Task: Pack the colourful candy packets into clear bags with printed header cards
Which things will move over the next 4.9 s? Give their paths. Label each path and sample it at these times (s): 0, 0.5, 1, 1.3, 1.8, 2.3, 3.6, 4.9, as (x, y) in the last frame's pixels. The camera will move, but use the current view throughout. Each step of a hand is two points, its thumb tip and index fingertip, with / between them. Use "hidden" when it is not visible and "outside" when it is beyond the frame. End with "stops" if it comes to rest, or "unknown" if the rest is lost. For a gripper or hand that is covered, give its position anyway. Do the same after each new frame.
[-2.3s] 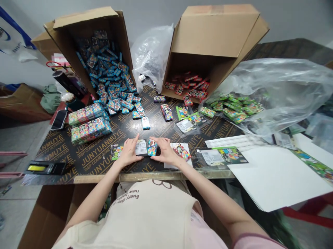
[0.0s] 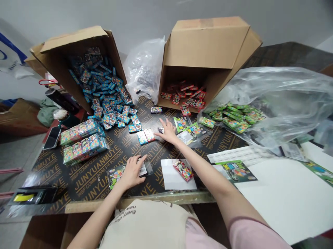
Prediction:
clear bag with printed header card: (129, 172) (128, 173) (128, 173) (125, 169) (124, 174) (121, 179) (125, 174) (132, 168)
purple candy packet: (162, 129) (165, 131) (160, 138) (154, 149) (154, 157) (144, 168) hidden hidden
red candy packet: (150, 135) (148, 139) (147, 142) (147, 142) (147, 142) (147, 142) (140, 144) (147, 165)
left hand: (142, 176)/(146, 156) (142, 177)/(140, 155) (141, 175)/(137, 154) (139, 171)/(126, 148) (142, 174)/(135, 156) (141, 168)/(140, 168) (132, 160)/(134, 157) (133, 177)/(127, 152)
right hand: (155, 134)/(158, 120) (149, 146)/(144, 131) (162, 146)/(158, 128) (155, 159)/(154, 135) (156, 171)/(155, 140) (148, 177)/(144, 155) (139, 156)/(136, 134) (148, 178)/(144, 150)

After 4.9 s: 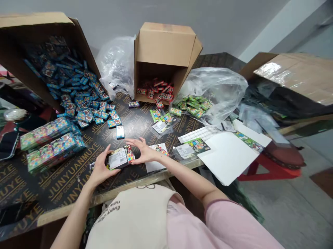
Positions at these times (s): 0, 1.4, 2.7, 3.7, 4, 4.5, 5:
clear bag with printed header card: (116, 159) (109, 170) (105, 173) (123, 156) (127, 164) stops
green candy packet: (176, 111) (136, 136) (121, 161) (122, 140) hidden hidden hidden
left hand: (117, 167)/(109, 145) (132, 168)/(130, 151) (128, 156)/(125, 154) (118, 151)/(116, 145) (112, 150)/(118, 154) (120, 150)/(118, 148) (123, 151)/(120, 151)
right hand: (131, 163)/(125, 139) (139, 144)/(141, 132) (127, 174)/(119, 151) (127, 135)/(134, 124) (124, 141)/(131, 129) (128, 144)/(129, 142) (127, 148)/(129, 147)

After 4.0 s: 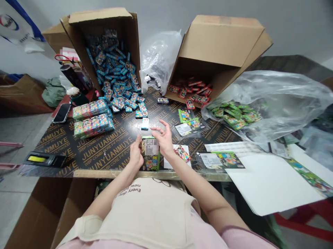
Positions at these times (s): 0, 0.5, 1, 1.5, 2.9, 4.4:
clear bag with printed header card: (150, 153) (151, 152) (153, 153) (154, 154) (153, 153) (124, 152)
left hand: (140, 136)/(143, 141) (148, 138)/(146, 135) (151, 139)/(147, 139) (147, 140)/(155, 140) (148, 141)/(151, 142) (140, 159)/(143, 152)
right hand: (153, 131)/(160, 122) (156, 135)/(157, 133) (155, 137)/(156, 137) (176, 134)/(175, 135) (162, 135)/(165, 137) (178, 143)/(176, 143)

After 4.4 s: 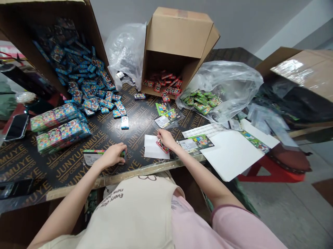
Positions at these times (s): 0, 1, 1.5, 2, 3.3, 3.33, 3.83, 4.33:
clear bag with printed header card: (103, 157) (129, 154) (128, 154) (128, 154) (56, 135) stops
clear bag with printed header card: (167, 118) (167, 118) (167, 118) (167, 118) (167, 118) (167, 118) (170, 116) (115, 163)
left hand: (124, 160)/(125, 152) (126, 144)/(128, 143) (124, 144)/(126, 144) (123, 143)/(123, 143) (82, 136)/(68, 123) (83, 135)/(67, 122) (114, 146)/(110, 138) (114, 147)/(129, 144)
right hand: (159, 135)/(157, 136) (136, 142)/(132, 139) (124, 134)/(132, 133) (123, 141)/(120, 130) (151, 131)/(155, 122) (154, 129)/(158, 120) (163, 124)/(162, 123) (133, 180)/(124, 178)

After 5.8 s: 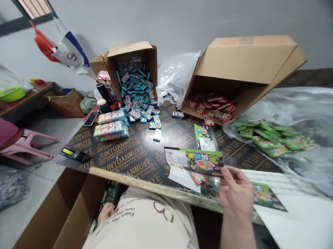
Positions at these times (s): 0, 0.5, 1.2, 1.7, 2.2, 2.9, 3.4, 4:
clear bag with printed header card: (194, 161) (206, 178) (208, 189) (200, 184) (195, 191) (189, 204) (180, 201) (179, 181)
white power bank with cable: hidden hidden hidden hidden outside outside outside (95, 167)
right hand: (222, 167)/(226, 167) (240, 182)/(237, 180) (244, 192)/(241, 188) (233, 185)/(230, 181) (225, 191)/(223, 186) (215, 205)/(214, 196) (205, 200)/(209, 196) (201, 181)/(203, 177)

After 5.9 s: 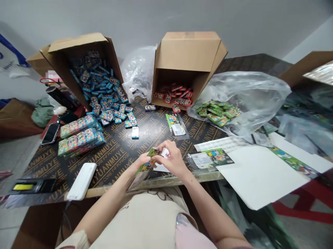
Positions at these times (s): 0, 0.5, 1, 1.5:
clear bag with printed header card: (146, 166) (137, 164) (136, 155) (146, 150)
left hand: (150, 157)/(161, 157) (139, 152)/(141, 150) (132, 144)/(129, 153) (133, 157)/(136, 151)
right hand: (153, 153)/(159, 153) (147, 148)/(147, 136) (137, 163)/(136, 157) (148, 145)/(148, 143)

